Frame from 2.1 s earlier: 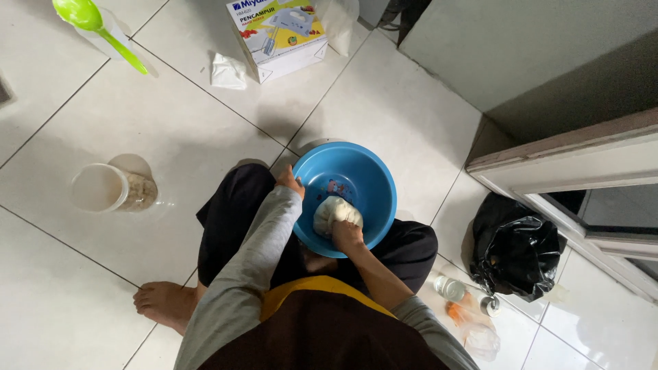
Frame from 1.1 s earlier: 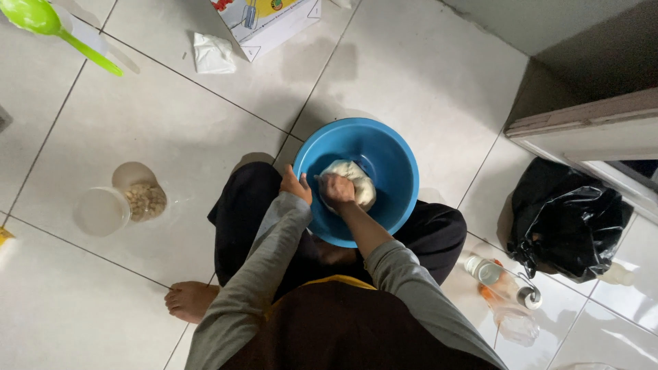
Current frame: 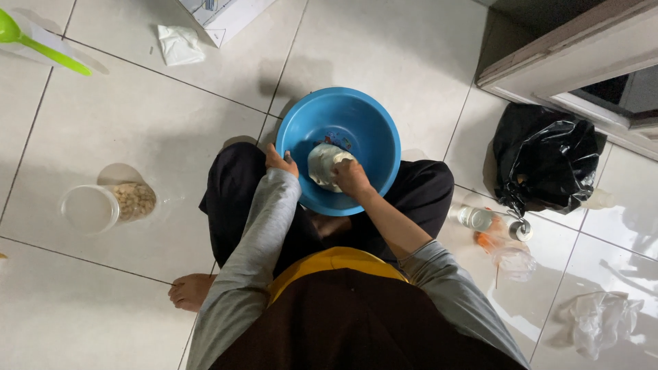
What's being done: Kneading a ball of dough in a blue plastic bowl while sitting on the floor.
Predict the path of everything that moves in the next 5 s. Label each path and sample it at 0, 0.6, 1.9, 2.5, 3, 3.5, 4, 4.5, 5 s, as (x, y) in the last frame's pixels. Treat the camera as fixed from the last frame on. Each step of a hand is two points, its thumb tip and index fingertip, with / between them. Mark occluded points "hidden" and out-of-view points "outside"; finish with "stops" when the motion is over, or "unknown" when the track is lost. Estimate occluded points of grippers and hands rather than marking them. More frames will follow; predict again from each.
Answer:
white dough ball: (330, 166) (330, 156) (327, 158) (343, 178) (345, 168) (340, 160) (341, 156) (342, 181) (343, 183)
left hand: (287, 151)/(270, 144) (292, 147)/(277, 139) (289, 142)/(276, 132) (288, 139)/(275, 131) stops
right hand: (333, 176)/(339, 171) (311, 171)/(315, 170) (298, 141)/(307, 139) (340, 189)/(339, 163) (353, 169)/(345, 147) (324, 155)/(334, 138) (316, 137)/(341, 129) (342, 171)/(334, 159) (342, 193)/(337, 176)

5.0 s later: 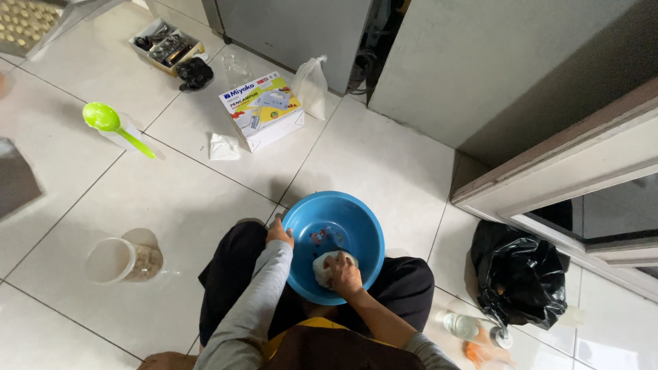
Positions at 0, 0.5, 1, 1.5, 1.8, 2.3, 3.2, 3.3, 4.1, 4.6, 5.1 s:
white dough ball: (332, 269) (327, 253) (331, 252) (331, 274) (332, 275) (335, 232) (325, 256) (328, 256) (329, 253) (328, 249) (332, 264)
right hand: (330, 284)/(328, 266) (316, 247)/(319, 232) (319, 243)/(326, 219) (330, 279)/(334, 254) (331, 278)/(339, 262) (335, 247)/(348, 239) (305, 250)/(310, 254) (308, 259)/(320, 260) (309, 252)/(316, 237) (312, 234)/(325, 229) (315, 264)/(328, 245)

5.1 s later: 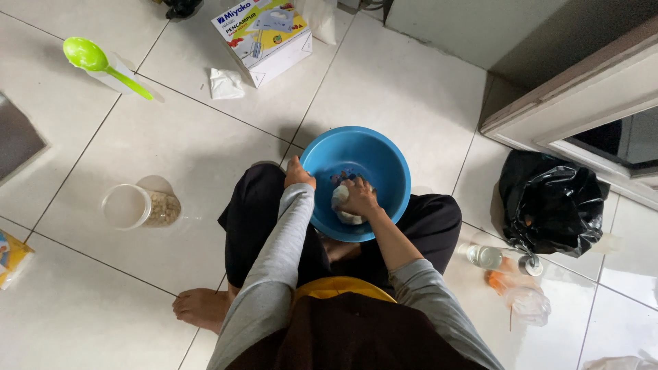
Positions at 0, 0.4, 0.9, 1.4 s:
left hand: (305, 171)/(294, 157) (307, 170)/(302, 147) (309, 166)/(312, 139) (303, 169)/(311, 139)
right hand: (332, 203)/(344, 183) (347, 220)/(342, 191) (336, 216)/(345, 189) (354, 200)/(362, 185)

